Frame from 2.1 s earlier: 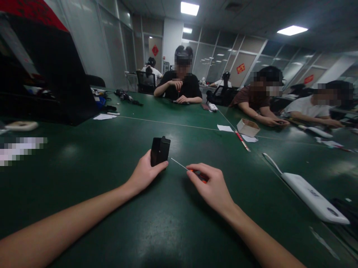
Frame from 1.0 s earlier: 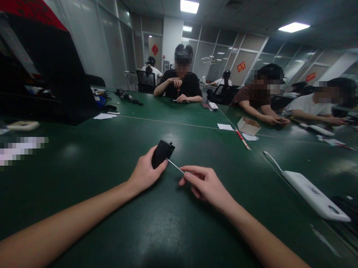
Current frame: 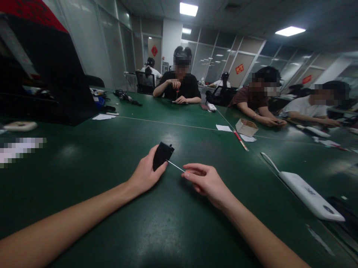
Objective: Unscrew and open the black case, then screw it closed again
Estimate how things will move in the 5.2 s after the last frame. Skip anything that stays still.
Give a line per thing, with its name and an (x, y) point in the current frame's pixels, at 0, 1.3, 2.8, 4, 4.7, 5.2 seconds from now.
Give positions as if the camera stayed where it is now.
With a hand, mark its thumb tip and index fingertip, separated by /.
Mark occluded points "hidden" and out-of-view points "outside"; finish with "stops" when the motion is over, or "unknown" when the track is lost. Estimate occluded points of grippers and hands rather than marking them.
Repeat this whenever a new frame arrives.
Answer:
black case body with green circuit board: (162, 157) (163, 158) (166, 167) (167, 180) (167, 179) (169, 183)
flat black case lid: (166, 158) (166, 158) (167, 164) (167, 177) (167, 176) (169, 180)
orange and black screwdriver: (186, 173) (187, 173) (189, 179) (196, 169) (194, 179) (185, 175)
left hand: (166, 162)/(163, 145) (167, 162)/(164, 146) (162, 161)/(179, 163) (176, 188)/(175, 172) (175, 186)/(173, 174) (175, 192)/(176, 175)
right hand: (183, 172)/(182, 167) (183, 173)/(181, 171) (176, 178)/(186, 186) (203, 174)/(192, 167) (200, 184)/(192, 180) (188, 180)/(182, 176)

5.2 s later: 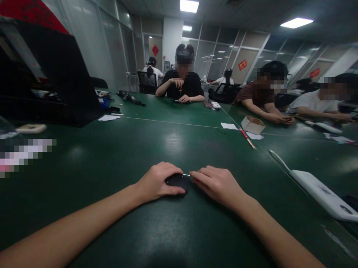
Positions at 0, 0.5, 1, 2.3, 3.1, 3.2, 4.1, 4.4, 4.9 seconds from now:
black case body with green circuit board: (176, 184) (177, 186) (171, 183) (181, 176) (185, 174) (190, 170) (185, 175) (184, 178) (181, 172)
flat black case lid: (177, 181) (177, 183) (155, 152) (173, 159) (185, 171) (190, 167) (185, 174) (183, 176) (180, 172)
orange and black screwdriver: (192, 176) (194, 180) (203, 169) (209, 175) stops
left hand: (184, 193)/(183, 175) (184, 195)/(184, 177) (148, 140)/(161, 148) (169, 163)/(181, 158) (182, 180)/(183, 156) (176, 166)/(184, 158) (178, 166)/(181, 160) (180, 171)/(181, 164) (183, 177)/(180, 157)
right hand: (196, 180)/(190, 176) (193, 182)/(187, 179) (204, 172)/(202, 169) (188, 185)/(188, 173) (193, 181)/(196, 161) (197, 177)/(199, 162) (191, 174)/(187, 164) (186, 179)/(183, 167) (187, 178)/(185, 164)

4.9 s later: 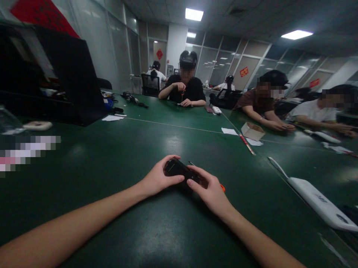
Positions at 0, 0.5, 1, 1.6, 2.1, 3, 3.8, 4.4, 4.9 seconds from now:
black case body with green circuit board: (181, 173) (180, 170) (180, 175) (184, 179) (189, 166) (184, 166) (181, 164) (176, 157) (174, 155)
flat black case lid: (181, 173) (179, 175) (182, 176) (185, 177) (189, 165) (186, 166) (182, 164) (177, 156) (175, 154)
orange and black screwdriver: (211, 179) (211, 179) (211, 179) (211, 179) (211, 179) (211, 179) (211, 179) (211, 179) (203, 170)
left hand: (184, 179)/(180, 159) (182, 177)/(175, 160) (184, 183)/(182, 165) (187, 184)/(187, 168) (184, 176)/(180, 158) (191, 187)/(190, 171) (189, 183)/(187, 166) (185, 173)/(182, 165) (183, 169)/(178, 164)
right hand: (187, 180)/(186, 166) (189, 179)/(190, 164) (190, 182)/(190, 166) (187, 188)/(188, 162) (195, 171)/(196, 165) (184, 179)/(178, 178) (185, 176)/(176, 173) (184, 192)/(183, 198) (201, 172)/(197, 171)

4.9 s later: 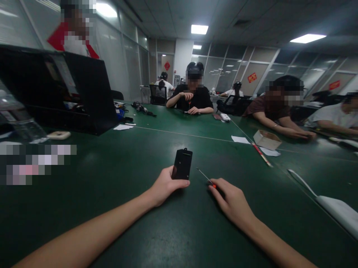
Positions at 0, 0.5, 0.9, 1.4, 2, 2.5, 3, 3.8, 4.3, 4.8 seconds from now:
black case body with green circuit board: (182, 165) (179, 163) (179, 164) (181, 167) (182, 168) (183, 169) (184, 168) (183, 167) (184, 171) (185, 173)
flat black case lid: (183, 165) (180, 163) (181, 164) (185, 167) (186, 169) (187, 170) (187, 170) (186, 168) (187, 171) (189, 174)
orange and black screwdriver: (214, 185) (211, 198) (210, 200) (214, 202) (216, 207) (217, 207) (217, 204) (215, 204) (219, 195) (220, 195)
left hand: (191, 183)/(187, 176) (188, 178)/(182, 173) (188, 178)/(183, 173) (188, 181)/(184, 174) (188, 182)/(185, 174) (188, 182)/(185, 175) (188, 182)/(185, 176) (189, 180)/(185, 175) (188, 174)/(186, 173) (189, 176)/(186, 175)
right hand: (212, 186)/(207, 183) (205, 196)/(198, 187) (201, 198)/(196, 190) (207, 191)/(198, 192) (206, 194)/(200, 197) (208, 192)/(202, 191) (206, 195)/(202, 195) (206, 198)/(199, 199) (216, 194)/(209, 183) (216, 194)/(209, 187)

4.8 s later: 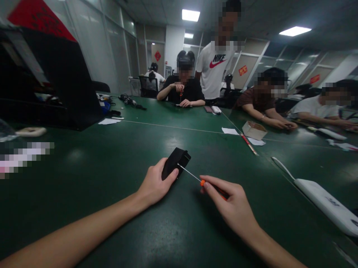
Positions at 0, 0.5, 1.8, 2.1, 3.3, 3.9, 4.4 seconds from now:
black case body with green circuit board: (175, 165) (175, 164) (176, 165) (176, 166) (177, 166) (180, 173) (178, 203)
flat black case lid: (178, 165) (179, 165) (181, 166) (181, 167) (181, 167) (181, 171) (179, 200)
orange and black screwdriver: (205, 184) (205, 183) (208, 184) (207, 187) (208, 186) (205, 190) (204, 191)
left hand: (178, 168)/(176, 166) (179, 169)/(176, 165) (179, 172)/(177, 164) (180, 173)/(177, 163) (180, 174)/(177, 164) (180, 175)/(185, 172) (187, 221)/(190, 190)
right hand: (205, 183)/(198, 177) (204, 178)/(198, 177) (204, 182)/(201, 177) (204, 178)/(204, 193) (201, 184)/(202, 191) (189, 189)/(197, 196) (187, 197)/(195, 205)

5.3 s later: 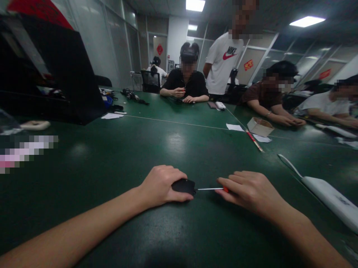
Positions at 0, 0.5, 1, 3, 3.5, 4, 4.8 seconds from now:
black case body with green circuit board: (182, 188) (182, 188) (184, 194) (185, 195) (185, 195) (181, 197) (199, 174)
flat black case lid: (182, 185) (182, 185) (185, 191) (185, 191) (186, 191) (174, 166) (162, 152)
orange and black screwdriver: (225, 189) (210, 193) (197, 185) (207, 222) stops
left hand: (192, 198)/(187, 181) (192, 198)/(188, 180) (193, 209)/(193, 184) (192, 210)/(192, 187) (192, 210)/(193, 186) (178, 169)/(181, 165) (159, 148)/(170, 143)
right hand: (218, 190)/(217, 185) (201, 197)/(202, 189) (204, 189)/(196, 180) unknown

